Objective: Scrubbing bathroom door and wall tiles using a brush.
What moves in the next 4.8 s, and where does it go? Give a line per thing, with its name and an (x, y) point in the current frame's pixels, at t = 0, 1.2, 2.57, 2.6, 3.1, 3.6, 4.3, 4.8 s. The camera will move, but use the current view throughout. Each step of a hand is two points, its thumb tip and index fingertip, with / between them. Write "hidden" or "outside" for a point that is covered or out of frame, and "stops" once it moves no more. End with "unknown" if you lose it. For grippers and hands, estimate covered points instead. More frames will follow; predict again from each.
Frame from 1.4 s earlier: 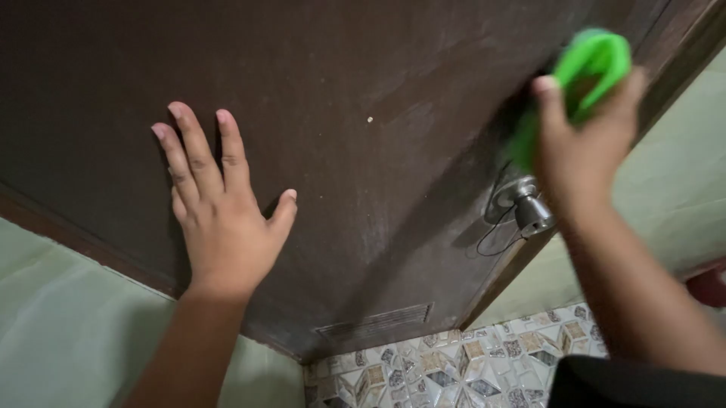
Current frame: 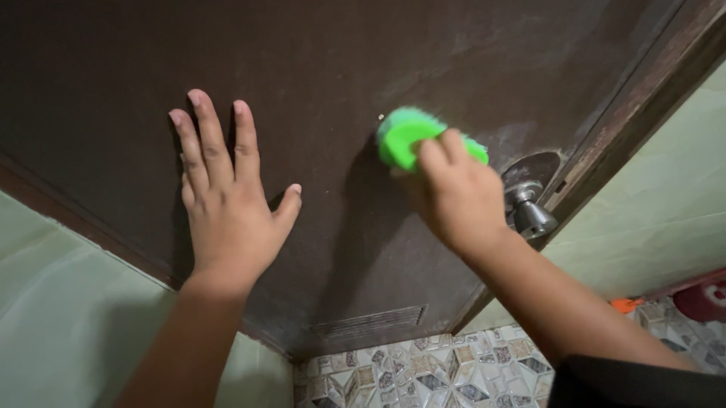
green scrub brush: (431, 144) (393, 185) (308, 220) (304, 218) (290, 268) (191, 348) outside outside
left hand: (294, 188)/(239, 101) (274, 219)/(236, 138) (213, 270)/(166, 196) (208, 276)/(159, 204) outside unknown
right hand: (408, 173)/(427, 157) (391, 216)/(377, 199) (301, 251)/(312, 210) (298, 249)/(310, 207) (260, 248)/(276, 240) (146, 316)/(172, 317) outside outside

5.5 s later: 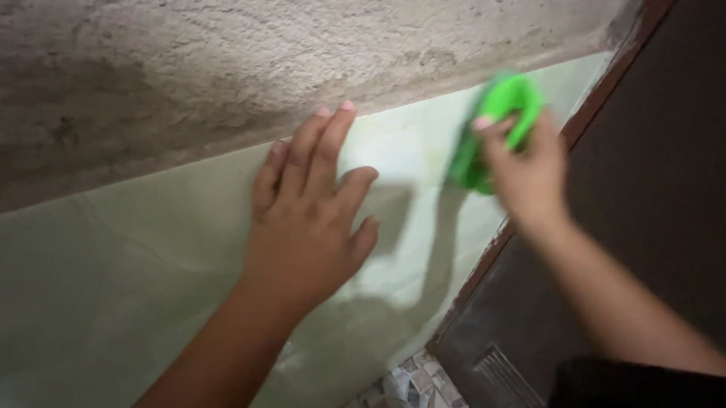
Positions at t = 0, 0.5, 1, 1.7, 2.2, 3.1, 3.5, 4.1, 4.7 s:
green scrub brush: (497, 133) (494, 134) (490, 138) (502, 159) (506, 161) (493, 167) (425, 143) (272, 186) (184, 245)
left hand: (369, 219)/(366, 184) (384, 225)/(376, 192) (404, 233)/(382, 206) (420, 235)/(384, 208) (434, 211)/(386, 191) (425, 199)/(387, 183) (361, 314)/(313, 267) outside outside
right hand: (480, 122)/(500, 114) (476, 139)/(498, 126) (479, 162)/(495, 136) (508, 182)/(494, 169) (510, 179)/(490, 172) (492, 194)/(476, 191) (426, 181)/(401, 163) (283, 227)/(255, 195) (175, 311)/(150, 254)

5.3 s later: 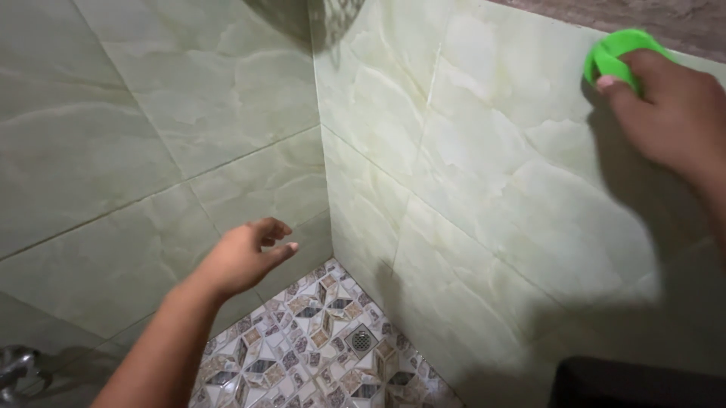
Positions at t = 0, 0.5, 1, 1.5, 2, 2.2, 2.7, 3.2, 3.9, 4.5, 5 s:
green scrub brush: (635, 68) (620, 123) (584, 174) (560, 188) (557, 120) (515, 177) (467, 164) (535, 103) (596, 97) (577, 119) (587, 112)
left hand: (295, 248)/(283, 232) (354, 266)/(335, 251) (354, 279)/(326, 266) (323, 301)/(292, 294) (305, 316)/(275, 308) (333, 311)/(302, 303) (461, 158)/(459, 167) (537, 66)/(514, 83) (624, 69)/(565, 73) (609, 101)/(558, 101) (618, 97)/(574, 87)
right hand: (595, 94)/(616, 82) (593, 147)/(599, 127) (570, 191)/(563, 176) (524, 194)/(524, 182) (522, 133)/(527, 111) (483, 184)/(486, 169) (476, 195)/(457, 175) (631, 199)/(605, 180) (697, 197)/(669, 180) (707, 202)/(678, 181) (665, 222)/(643, 193)

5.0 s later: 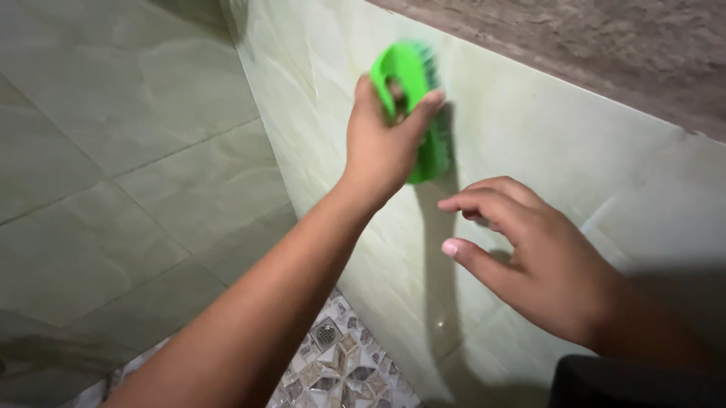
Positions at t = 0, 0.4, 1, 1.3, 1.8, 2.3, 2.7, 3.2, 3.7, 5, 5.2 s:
green scrub brush: (413, 112) (392, 133) (388, 150) (381, 100) (384, 89) (379, 91) (374, 102) (371, 139) (394, 173) (327, 253) (305, 271)
left hand: (438, 95)/(401, 83) (406, 155)/(385, 121) (399, 169)/(381, 133) (401, 110)/(374, 83) (404, 95)/(375, 54) (399, 90)/(368, 62) (393, 100)/(365, 77) (384, 133)/(356, 111) (389, 191)/(398, 177) (339, 272)/(352, 250) (284, 293)/(299, 272)
right hand: (451, 252)/(445, 213) (387, 214)/(386, 179) (392, 249)/(390, 215) (441, 319)/(392, 234) (411, 189)/(411, 179) (452, 169)/(431, 185) (421, 169)/(414, 163) (416, 170)/(413, 166) (428, 168)/(425, 164) (346, 280)/(343, 235) (326, 295)/(319, 260)

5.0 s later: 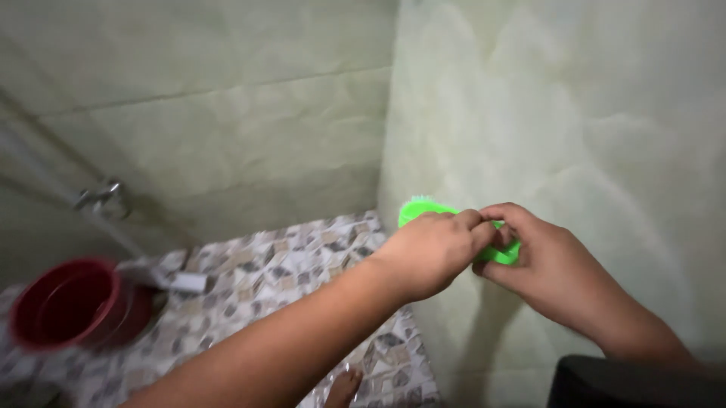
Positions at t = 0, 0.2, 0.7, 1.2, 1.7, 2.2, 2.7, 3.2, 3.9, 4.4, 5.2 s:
green scrub brush: (458, 230) (428, 239) (286, 205) (214, 113) outside outside (225, 22) outside outside outside outside
left hand: (464, 255)/(486, 238) (403, 253)/(423, 239) (277, 234)/(272, 227) (196, 135)/(197, 131) (188, 10)/outside outside (214, 34)/(212, 34) outside outside (102, 5)/(101, 6) (77, 47)/(83, 50)
right hand: (475, 266)/(483, 219) (443, 272)/(442, 234) (309, 226)/(315, 208) (240, 132)/(254, 120) (208, 15)/outside outside (234, 50)/(230, 34) outside outside outside outside

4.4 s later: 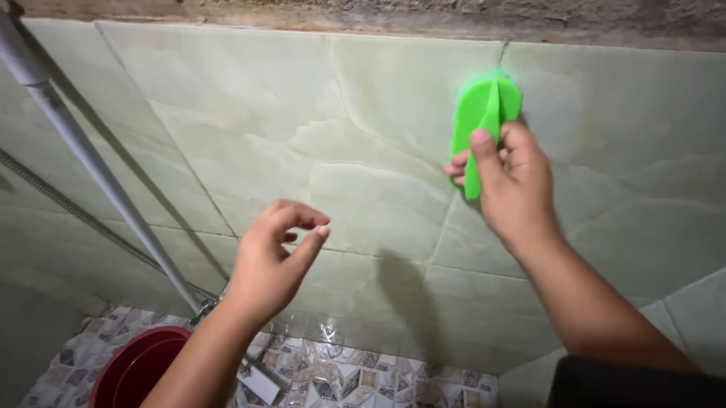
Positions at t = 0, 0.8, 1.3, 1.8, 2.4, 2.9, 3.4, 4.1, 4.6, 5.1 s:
green scrub brush: (485, 133) (459, 170) (462, 184) (466, 181) (510, 93) (476, 168) (471, 162) (464, 192) (501, 75) (464, 207)
left hand: (325, 231)/(323, 226) (272, 260)/(276, 255) (297, 247)/(300, 241) (372, 224)/(371, 216) (456, 137)/(464, 105) (435, 190)/(435, 184) (434, 180)/(431, 178) (430, 208)/(432, 208) (464, 102)/(461, 83) (430, 218)/(430, 220)
right hand: (477, 133)/(470, 141) (451, 177)/(448, 182) (453, 193)/(451, 190) (446, 206)/(469, 191) (492, 127)/(505, 108) (457, 197)/(463, 186) (458, 200)/(466, 179) (453, 224)/(460, 209) (482, 121)/(514, 103) (452, 236)/(461, 222)

